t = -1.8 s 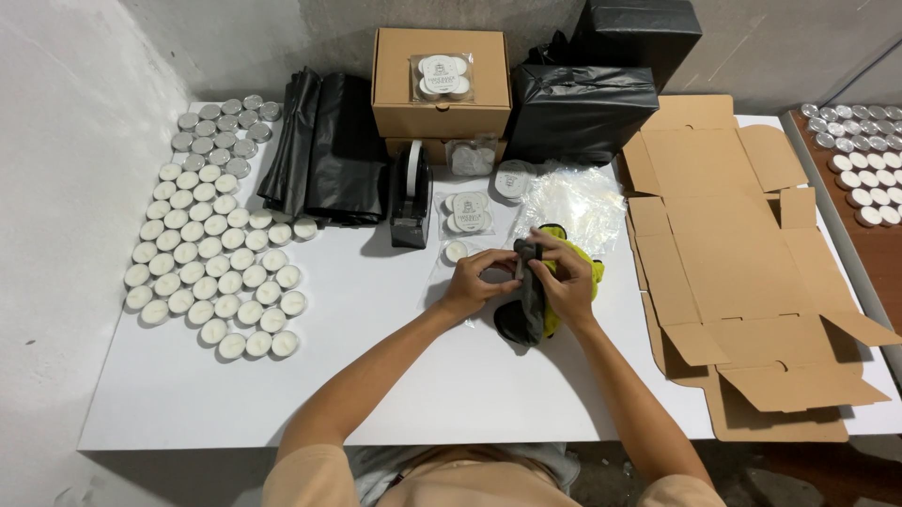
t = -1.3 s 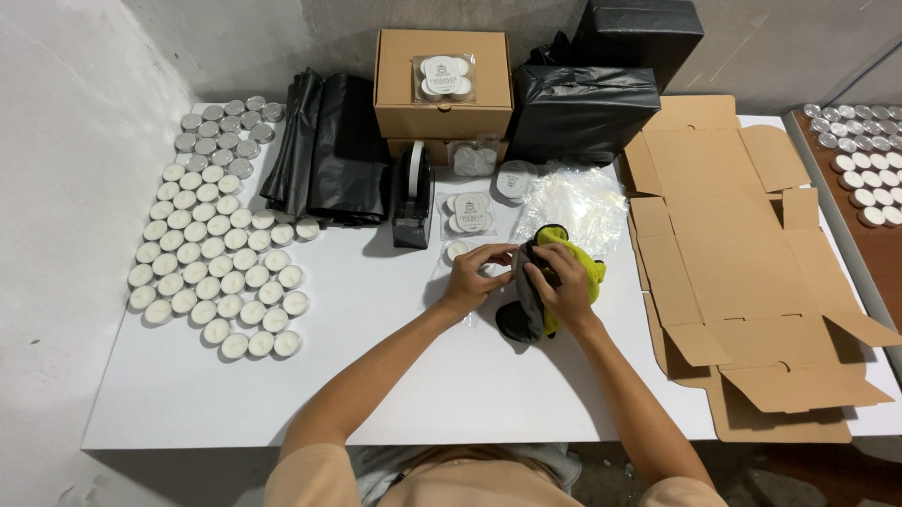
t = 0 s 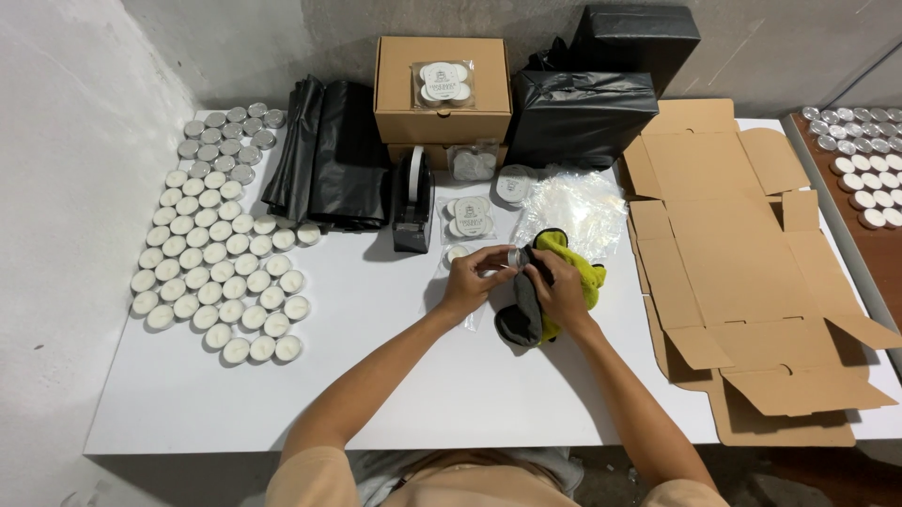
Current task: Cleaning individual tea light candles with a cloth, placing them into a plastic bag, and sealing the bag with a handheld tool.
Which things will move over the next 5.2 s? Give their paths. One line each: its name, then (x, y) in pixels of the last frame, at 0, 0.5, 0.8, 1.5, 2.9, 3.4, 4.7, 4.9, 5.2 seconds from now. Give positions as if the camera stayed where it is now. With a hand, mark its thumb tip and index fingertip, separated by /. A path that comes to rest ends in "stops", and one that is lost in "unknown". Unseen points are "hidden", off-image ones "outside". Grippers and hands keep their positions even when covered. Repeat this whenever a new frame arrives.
left hand: (519, 272)/(512, 247) (521, 278)/(514, 251) (521, 278)/(516, 250) (522, 285)/(519, 256) (521, 284)/(519, 261) (520, 290)/(526, 265) (516, 267)/(508, 247) stops
right hand: (528, 260)/(525, 252) (529, 263)/(515, 261) (533, 260)/(524, 254) (537, 259)/(526, 254) (525, 280)/(513, 265) (526, 275)/(524, 260) (524, 271)/(522, 249) stops

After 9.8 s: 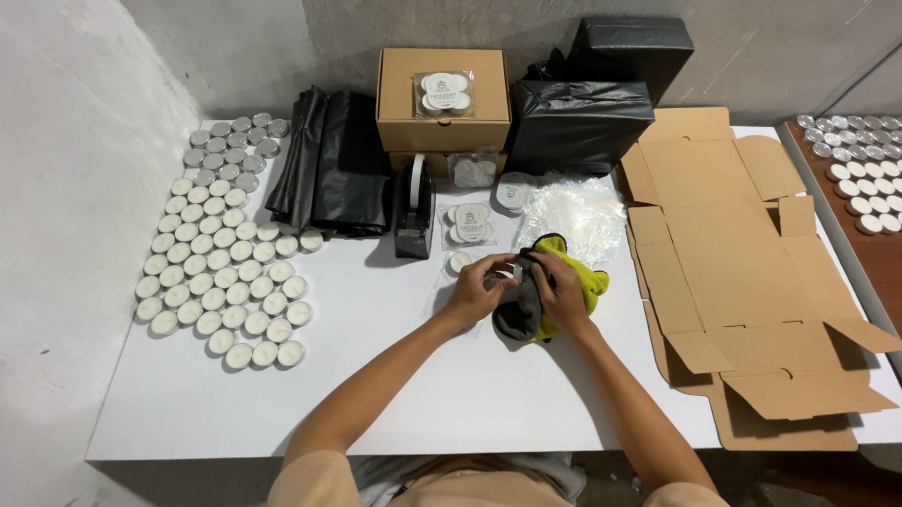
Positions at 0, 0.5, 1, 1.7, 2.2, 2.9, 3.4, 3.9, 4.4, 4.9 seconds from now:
right hand: (533, 260)/(523, 253) (524, 268)/(514, 261) (526, 274)/(514, 273) (525, 269)/(516, 255) (522, 268)/(518, 253) (518, 277)/(515, 250) (516, 277)/(516, 248) (516, 278)/(527, 252) (517, 278)/(529, 267) (522, 277)/(526, 278)

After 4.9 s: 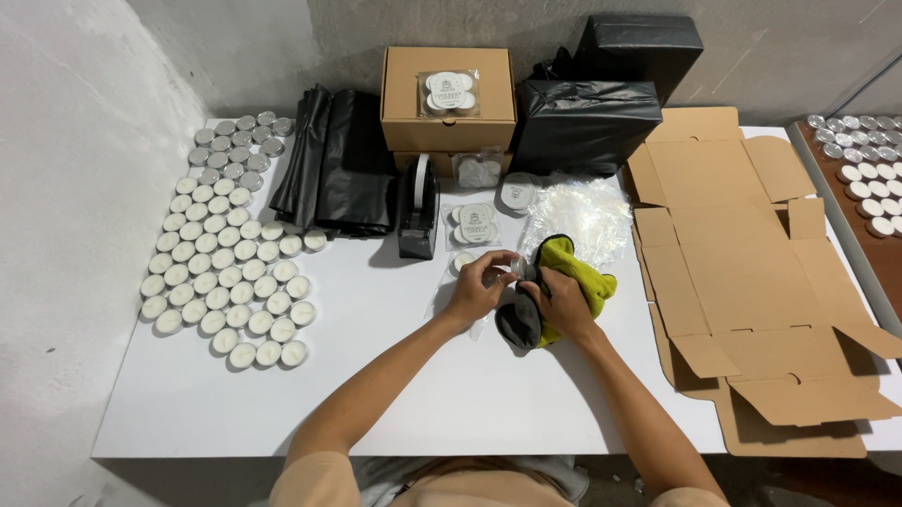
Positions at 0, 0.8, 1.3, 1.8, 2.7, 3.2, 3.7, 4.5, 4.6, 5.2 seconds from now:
yellow and grey cloth: (555, 290) (555, 292) (556, 291) (556, 293) (556, 291) (556, 291) (557, 292) (622, 286) stops
white tea light candle: (517, 266) (517, 268) (518, 270) (525, 274) (518, 268) (520, 269) (515, 267) (489, 245) (487, 243) (481, 284)
left hand: (518, 274)/(515, 256) (520, 275)/(514, 258) (521, 276)/(517, 258) (522, 280)/(529, 264) (517, 276)/(517, 256) (520, 275)/(520, 260) (515, 271)/(511, 251) (491, 254)/(483, 228) (489, 251)/(482, 225) (489, 298)/(484, 255)
right hand: (527, 279)/(531, 280) (524, 278)/(526, 269) (526, 279)/(529, 260) (527, 283)/(526, 259) (522, 278)/(522, 254) (523, 283)/(527, 268) (521, 289)/(532, 280) (551, 320)/(529, 285) (514, 322)/(495, 287) (509, 311)/(492, 282)

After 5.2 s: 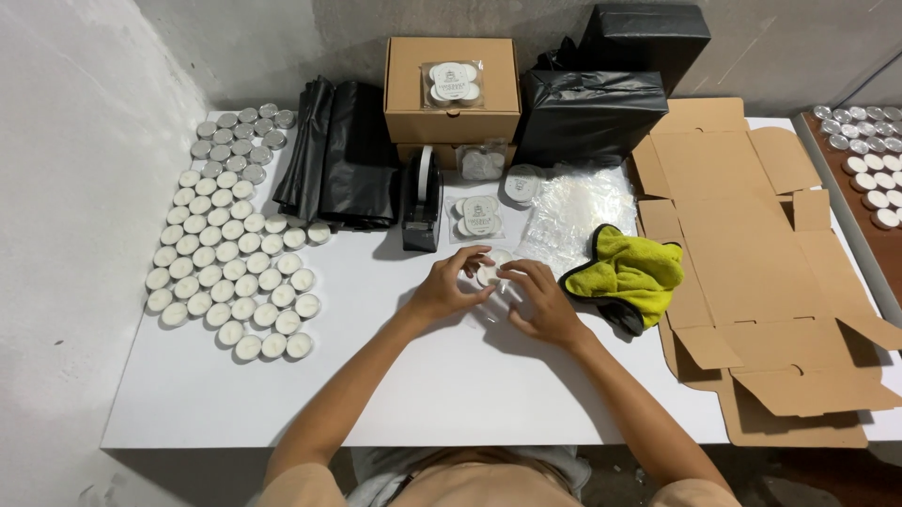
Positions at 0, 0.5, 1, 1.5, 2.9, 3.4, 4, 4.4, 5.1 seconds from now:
white tea light candle: (486, 276) (499, 293) (498, 302) (495, 314) (499, 268) (492, 284) stops
left hand: (495, 290)/(489, 247) (477, 339)/(476, 283) (479, 306)/(475, 301) (474, 301)/(472, 297) (479, 301)/(479, 297) (484, 314)/(475, 292) (460, 273)/(460, 262) (443, 281)/(443, 274) (325, 323)/(321, 297)
right hand: (514, 303)/(497, 273) (500, 299)/(495, 287) (500, 305)/(500, 295) (499, 317)/(498, 312) (500, 298)/(504, 292) (499, 296)/(493, 275) (499, 304)/(493, 286) (492, 310)/(476, 284) (482, 311)/(473, 282)

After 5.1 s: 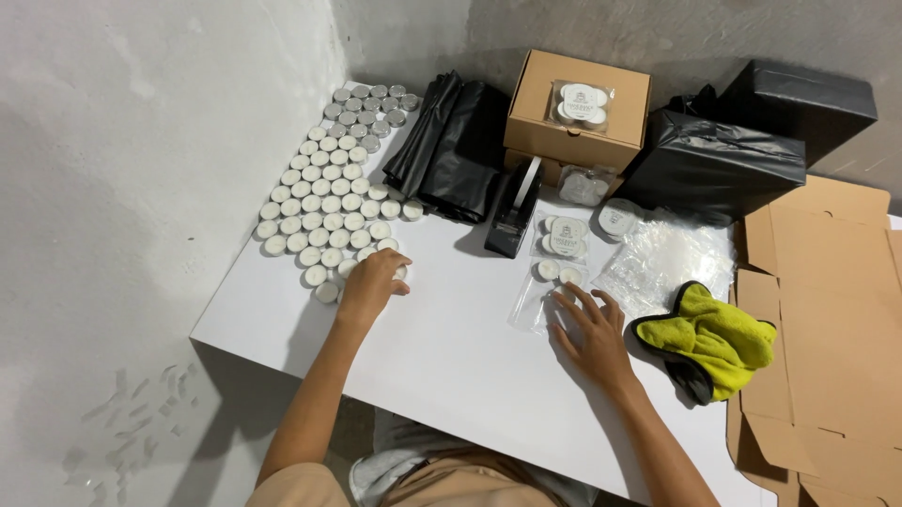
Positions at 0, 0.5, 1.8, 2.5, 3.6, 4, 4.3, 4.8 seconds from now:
yellow and grey cloth: (706, 341) (706, 341) (706, 341) (711, 313) (679, 332) stops
white tea light candle: (383, 293) (386, 287) (443, 251) (618, 279) (662, 291) (641, 298) (633, 295) (633, 296)
left hand: (406, 291)/(409, 266) (389, 303)/(391, 282) (447, 260)/(443, 233) (619, 295)/(621, 267) (665, 305)/(673, 280) (640, 307)/(645, 286) stops
right hand: (555, 327)/(553, 297) (558, 328)/(558, 299) (577, 324)/(588, 293) (735, 287)/(716, 305) (690, 313)/(667, 308) (655, 303)/(653, 291) (650, 301)/(645, 292) (645, 303)/(651, 284)

